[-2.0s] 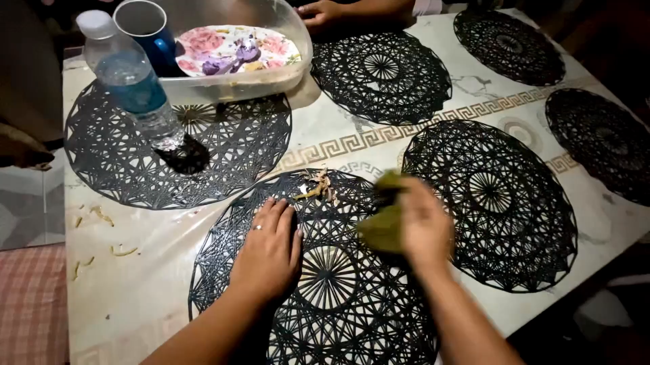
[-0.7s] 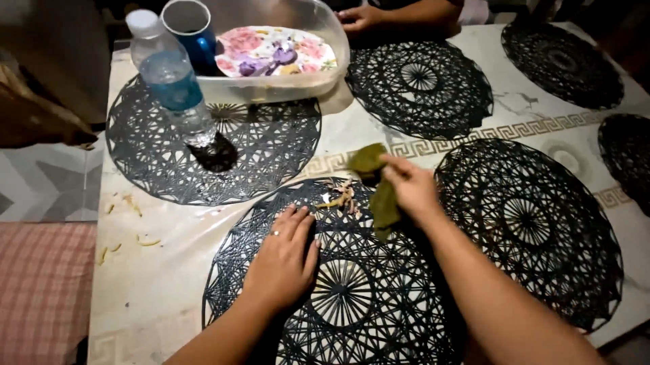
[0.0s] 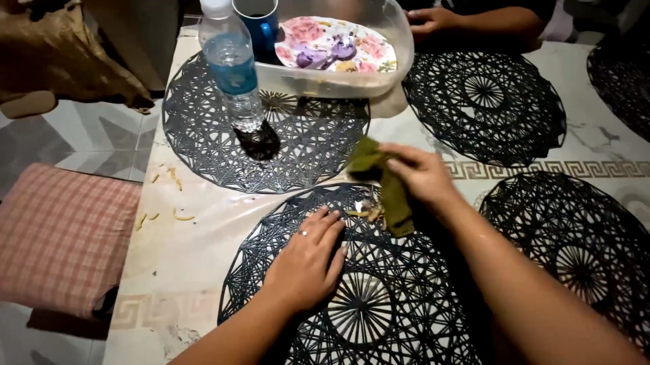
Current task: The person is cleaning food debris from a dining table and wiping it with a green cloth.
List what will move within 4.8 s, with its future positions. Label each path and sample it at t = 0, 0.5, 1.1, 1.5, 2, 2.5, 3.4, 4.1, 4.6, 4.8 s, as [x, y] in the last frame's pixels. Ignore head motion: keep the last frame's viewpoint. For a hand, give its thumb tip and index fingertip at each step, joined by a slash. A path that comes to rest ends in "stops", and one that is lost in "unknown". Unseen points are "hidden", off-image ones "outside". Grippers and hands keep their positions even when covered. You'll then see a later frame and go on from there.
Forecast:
green cloth: [386, 186] [370, 173] [374, 174] [374, 174] [374, 174] [374, 174] [351, 153] [371, 111] [296, 90] [345, 96]
clear plastic tub with dishes: [323, 49] [323, 49] [335, 44] [336, 45] [352, 59] [415, 84] [462, 78] stops
left hand: [343, 250]/[340, 221] [344, 250]/[340, 220] [337, 246]/[334, 214] [337, 247]/[332, 214] [337, 243]/[333, 210] [335, 242]/[328, 210] [320, 223]/[315, 200] [295, 186]/[288, 163] stops
right hand: [392, 164]/[385, 149] [382, 166]/[375, 148] [402, 74]/[381, 93] [392, 69]/[385, 77] [397, 91]/[393, 98] [457, 122]/[454, 131] [369, 174]/[370, 155] [372, 126]/[387, 108] [335, 112]/[319, 103] [369, 87]/[366, 79]

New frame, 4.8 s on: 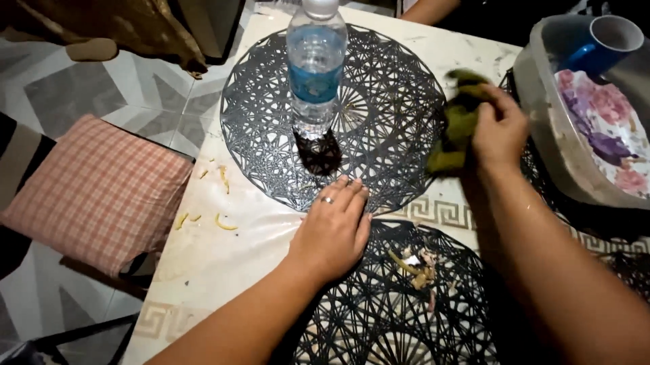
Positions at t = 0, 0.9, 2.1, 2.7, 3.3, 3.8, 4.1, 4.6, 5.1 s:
green cloth: [457, 124] [377, 146] [405, 147] [422, 155] [421, 190] [334, 86] [344, 73] [285, 28] [202, 136]
water bottle with blue label: [316, 69] [316, 69] [316, 69] [341, 51] [464, 36] [436, 70] stops
left hand: [368, 218]/[363, 191] [363, 228]/[361, 199] [331, 192]/[314, 175] [363, 111]/[333, 93] [443, 103]/[424, 77] [295, 117]/[279, 92] [280, 136]/[264, 110] [275, 156]/[264, 132] [262, 147]/[232, 119]
right hand: [474, 109]/[471, 97] [393, 134]/[384, 117] [427, 123]/[416, 110] [442, 148]/[425, 124] [394, 163]/[388, 138] [362, 83]/[359, 69] [359, 81]/[378, 59] [313, 33]/[322, 12] [282, 137]/[269, 129]

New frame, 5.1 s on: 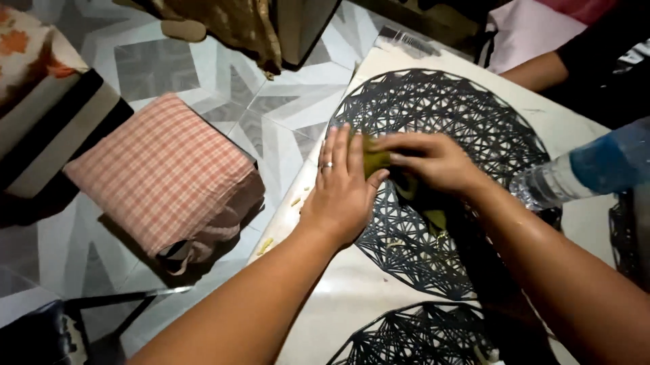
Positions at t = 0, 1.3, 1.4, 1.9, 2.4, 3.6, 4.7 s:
green cloth: [386, 167] [338, 142] [340, 203] [327, 190] [350, 206] [447, 237] [496, 237]
yellow food scraps: [281, 223] [325, 239] [328, 240] hidden hidden [350, 230] [350, 230]
left hand: [385, 172]/[355, 133] [306, 134]/[315, 121] [291, 134]/[306, 122] [239, 160]/[275, 146] [210, 164]/[253, 138] [286, 185]/[307, 187] [319, 216]/[317, 207]
right hand: [391, 162]/[377, 149] [356, 162]/[340, 146] [360, 211]/[331, 202] [341, 198]/[330, 182] [373, 203]/[360, 185] [457, 210]/[445, 187] [502, 252]/[506, 234]

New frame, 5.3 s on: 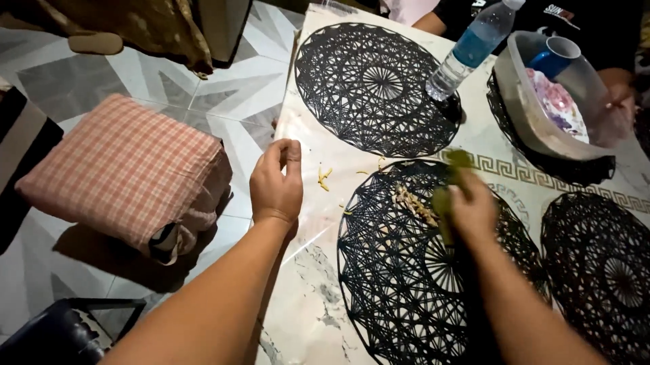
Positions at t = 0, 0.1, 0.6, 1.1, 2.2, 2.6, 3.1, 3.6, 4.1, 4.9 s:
green cloth: [449, 193] [415, 178] [446, 163] [465, 167] [393, 212] [495, 298] [438, 262] [364, 268] [550, 341] [493, 241]
pile of brownish food scraps: [416, 206] [403, 203] [346, 199] stops
left hand: [295, 143]/[290, 145] [295, 145]/[291, 146] [296, 152]/[290, 149] [306, 153]/[299, 151] [283, 148]/[282, 147] [280, 149]/[279, 150] [276, 151]/[279, 151] [280, 152]/[283, 157] [294, 155]/[294, 158] [303, 155]/[299, 155]
right hand: [453, 187]/[465, 173] [420, 185]/[418, 166] [445, 154]/[457, 143] [480, 149]/[486, 137] [422, 202]/[429, 185] [506, 305]/[501, 295] [458, 259]/[464, 241] [382, 274]/[386, 259] [542, 340]/[562, 332] [473, 264]/[483, 240]

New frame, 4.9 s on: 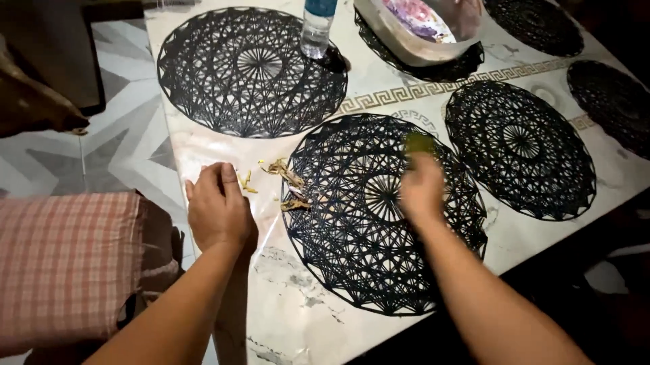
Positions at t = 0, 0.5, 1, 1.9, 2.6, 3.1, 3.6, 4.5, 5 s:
green cloth: [417, 152] [358, 183] [419, 170] [445, 158] [403, 117] [448, 139] [574, 175] [562, 169] [561, 188]
left hand: [227, 167]/[225, 169] [306, 156]/[299, 146] [384, 172]/[378, 160] [384, 148]/[379, 132] [375, 136]/[363, 86] [418, 127]/[415, 131] [552, 168]/[544, 158] [500, 178]/[457, 121] [467, 129]/[444, 127]
right hand: [413, 177]/[411, 155] [352, 200]/[364, 161] [451, 158]/[428, 153] [472, 139]/[459, 138] [409, 82]/[393, 78] [493, 101]/[502, 102] [613, 162]/[596, 158] [542, 168]/[558, 157] [565, 173]/[568, 184]

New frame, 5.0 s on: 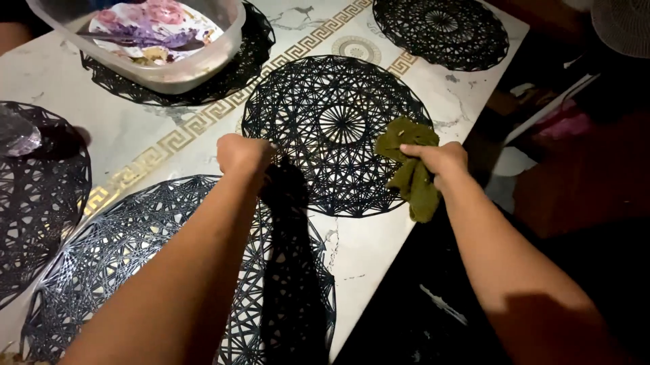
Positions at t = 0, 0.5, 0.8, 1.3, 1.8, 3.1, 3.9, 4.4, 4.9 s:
green cloth: [410, 162] [420, 137] [425, 123] [324, 141] [385, 133] [482, 91] [385, 112] [295, 179] [379, 146]
round black lace placemat: [340, 126] [341, 116] [345, 114] [350, 121] stops
left hand: [273, 147]/[249, 153] [262, 158]/[251, 158] [279, 166]/[273, 164] [216, 178]/[204, 156] [267, 152]/[256, 133] [386, 154]/[373, 129] [384, 158]/[372, 131] [263, 162]/[259, 143] [208, 216]/[195, 193]
right hand: [404, 147]/[417, 152] [419, 122]/[449, 127] [426, 110]/[457, 118] [325, 149]/[315, 142] [400, 112]/[408, 98] [469, 93]/[480, 85] [388, 124]/[382, 109] [292, 174]/[284, 166] [379, 139]/[382, 120]

